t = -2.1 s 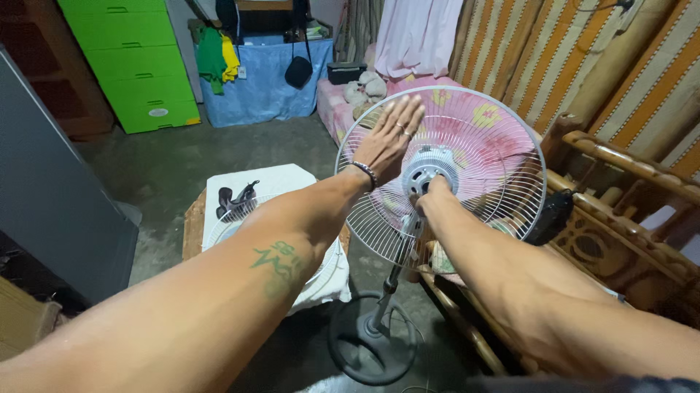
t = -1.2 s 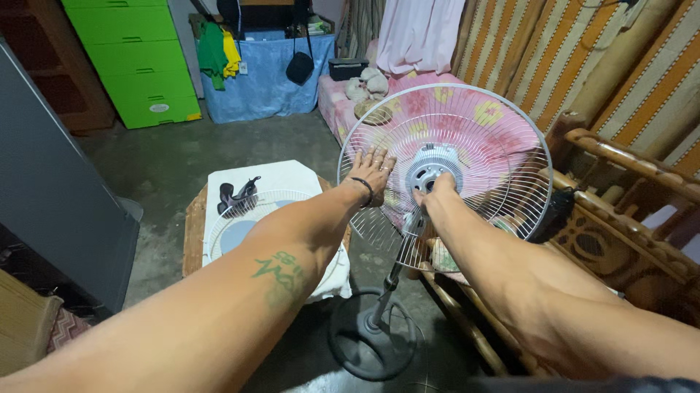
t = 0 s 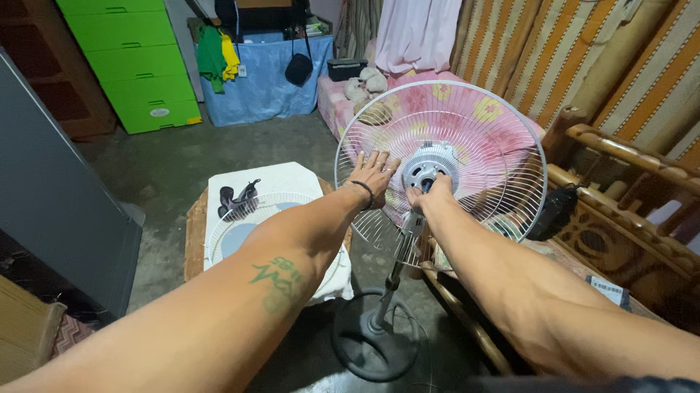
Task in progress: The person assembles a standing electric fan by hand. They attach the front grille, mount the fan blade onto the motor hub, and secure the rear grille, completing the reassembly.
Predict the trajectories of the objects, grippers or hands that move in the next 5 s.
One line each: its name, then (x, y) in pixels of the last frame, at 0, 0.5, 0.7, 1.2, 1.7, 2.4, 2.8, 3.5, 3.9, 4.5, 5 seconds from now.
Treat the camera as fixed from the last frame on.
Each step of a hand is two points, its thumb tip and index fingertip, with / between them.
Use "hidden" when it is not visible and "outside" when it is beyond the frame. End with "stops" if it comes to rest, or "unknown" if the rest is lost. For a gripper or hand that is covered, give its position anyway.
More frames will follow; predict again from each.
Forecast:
left hand: (378, 197)/(397, 158) (379, 196)/(398, 159) (378, 197)/(396, 160) (375, 198)/(395, 161) (378, 196)/(395, 160) (374, 204)/(389, 168) (366, 202)/(379, 181) (319, 226)/(324, 222) (300, 226)/(307, 221) (278, 231)/(282, 226) (259, 230)/(261, 228)
right hand: (441, 173)/(424, 187) (441, 173)/(424, 186) (443, 172)/(426, 185) (441, 175)/(422, 188) (439, 174)/(422, 185) (450, 204)/(420, 204) (413, 212)/(406, 213) (344, 219)/(347, 216) (325, 219)/(328, 215) (322, 220)/(326, 215) (315, 223)/(320, 217)

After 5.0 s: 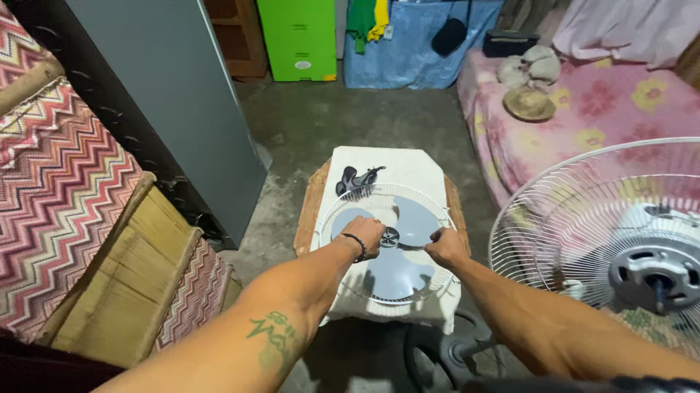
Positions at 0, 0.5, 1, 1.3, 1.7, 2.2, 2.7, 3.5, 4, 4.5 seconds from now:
grey three-blade fan propeller: (390, 238) (390, 238) (390, 238) (390, 238) (390, 238) (390, 238) (390, 236) (393, 215) (381, 198) (363, 190)
left hand: (370, 242)/(371, 238) (371, 243)/(373, 239) (370, 249)/(374, 243) (369, 255)/(372, 248) (369, 263)/(371, 255) (371, 267)/(371, 258) (372, 266)/(372, 259) (373, 258)/(373, 248) (375, 240)/(378, 224) (368, 237)/(373, 222)
right hand: (429, 246)/(434, 238) (434, 252)/(437, 252) (436, 261)/(440, 266) (435, 266)/(441, 270) (432, 271)/(441, 275) (432, 276)/(433, 282) (427, 274)/(427, 274) (435, 242)/(440, 232) (430, 224)/(433, 214) (422, 214)/(423, 204)

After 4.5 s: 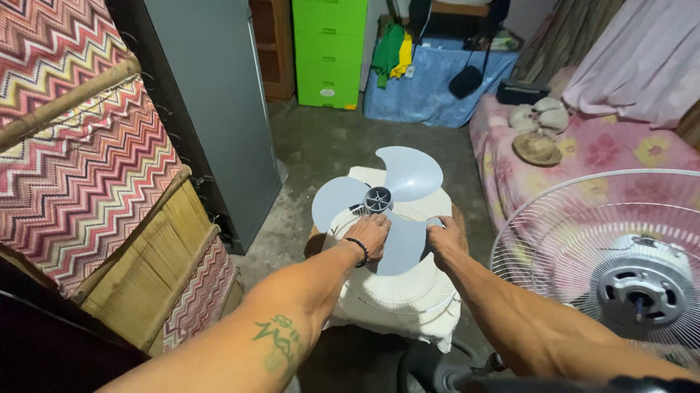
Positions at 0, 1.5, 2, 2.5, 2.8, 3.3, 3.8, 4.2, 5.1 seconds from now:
grey three-blade fan propeller: (377, 200) (449, 216) (469, 238) (500, 276) (516, 300) (529, 326) (541, 327) (554, 332) (558, 310)
left hand: (378, 242)/(384, 229) (456, 254)/(457, 224) (492, 257)/(447, 217) (521, 285)/(474, 253) (533, 313)/(489, 272) (544, 338)/(499, 289) (538, 325)/(513, 312) (542, 303)/(536, 303) (541, 286)/(544, 286)
right hand: (430, 228)/(431, 219) (532, 252)/(532, 240) (557, 276)/(557, 260) (617, 315)/(596, 311) (632, 328)/(575, 333) (598, 345)/(550, 334) (565, 344)/(535, 328) (585, 341)/(554, 321) (564, 318)/(560, 320)

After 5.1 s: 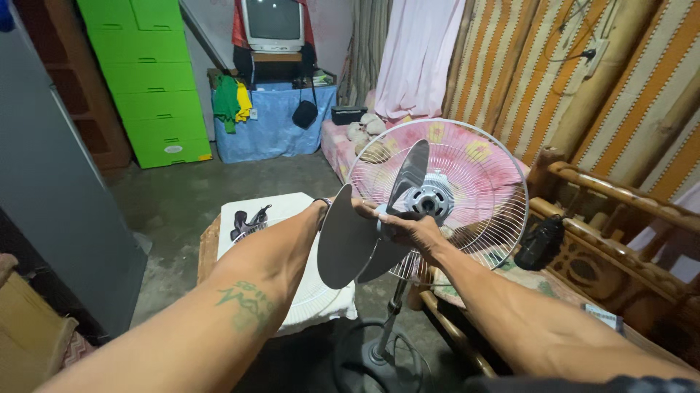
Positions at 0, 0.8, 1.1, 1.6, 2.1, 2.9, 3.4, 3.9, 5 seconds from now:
grey three-blade fan propeller: (383, 218) (418, 226) (425, 223) (428, 223) (428, 220) (436, 212) (442, 208) (440, 206) (440, 201)
standing fan with white wire rear grille: (430, 199) (425, 197) (422, 198) (420, 195) (419, 193) (417, 191) (422, 190) (418, 191) (414, 190)
left hand: (376, 214)/(380, 216) (375, 194)/(378, 191) (356, 175)/(356, 167) (353, 178)/(348, 171) (355, 176)/(347, 177) (356, 182)/(349, 184) (364, 193)/(360, 186) (358, 184)/(357, 195) (356, 172)/(366, 188)
right hand: (385, 219)/(389, 226) (413, 228)/(438, 227) (419, 220)/(453, 220) (420, 219)/(456, 220) (422, 213)/(457, 220) (431, 207)/(459, 210) (438, 204)/(459, 200) stops

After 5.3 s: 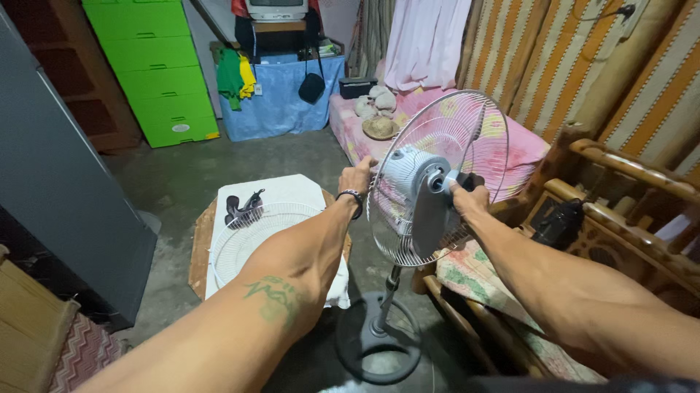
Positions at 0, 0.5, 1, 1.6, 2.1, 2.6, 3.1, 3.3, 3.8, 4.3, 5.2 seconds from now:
grey three-blade fan propeller: (453, 182) (452, 180) (456, 178) (457, 177) (466, 180) (477, 187) (481, 190) (482, 191) (478, 190) (479, 187) (488, 188)
left hand: (372, 159)/(371, 173) (379, 163)/(379, 177) (397, 165)/(396, 180) (403, 178)/(401, 193) (397, 174)/(394, 186) (396, 176)/(393, 164) (393, 177)/(394, 161) (393, 178)/(397, 159) (395, 182)/(398, 160) (395, 180)/(396, 162) (416, 177)/(425, 164)
right hand: (452, 184)/(466, 179) (453, 181)/(461, 173) (460, 178)/(465, 168) (456, 176)/(457, 162) (466, 183)/(468, 173) (478, 189)/(482, 201) (482, 194)/(477, 199) (485, 195)/(481, 197) (486, 193)/(484, 194) (480, 197)/(482, 194) (494, 189)/(492, 190)

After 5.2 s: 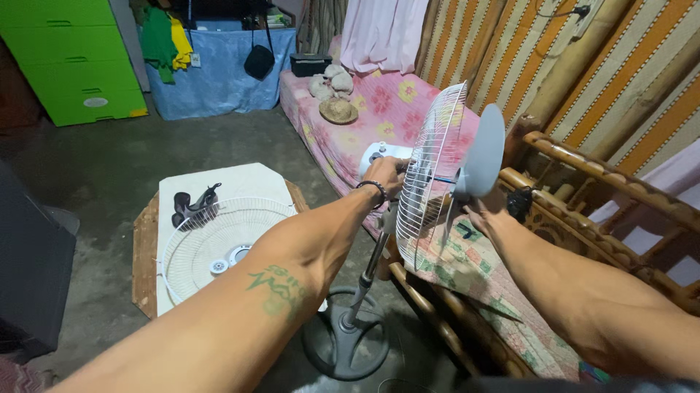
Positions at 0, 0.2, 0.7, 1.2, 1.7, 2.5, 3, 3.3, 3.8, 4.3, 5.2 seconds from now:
grey three-blade fan propeller: (466, 180) (467, 179) (468, 180) (472, 178) (468, 178) (465, 179) (465, 177) (463, 176) (458, 174) stops
left hand: (405, 174)/(413, 159) (402, 175)/(412, 161) (409, 174)/(411, 163) (400, 171)/(408, 160) (400, 171)/(408, 160) (404, 171)/(408, 159) (401, 171)/(406, 161) (400, 167)/(401, 153) (392, 172)/(389, 165) (401, 174)/(392, 163) (407, 180)/(396, 166)
right hand: (473, 181)/(469, 182) (474, 178)/(470, 178) (470, 177)/(465, 175) (468, 177)/(461, 174) (467, 177)/(459, 174) (470, 171)/(459, 177) (472, 171)/(461, 179) (467, 174)/(467, 168) (462, 176)/(467, 164) (457, 174)/(465, 162) (453, 172)/(460, 161)

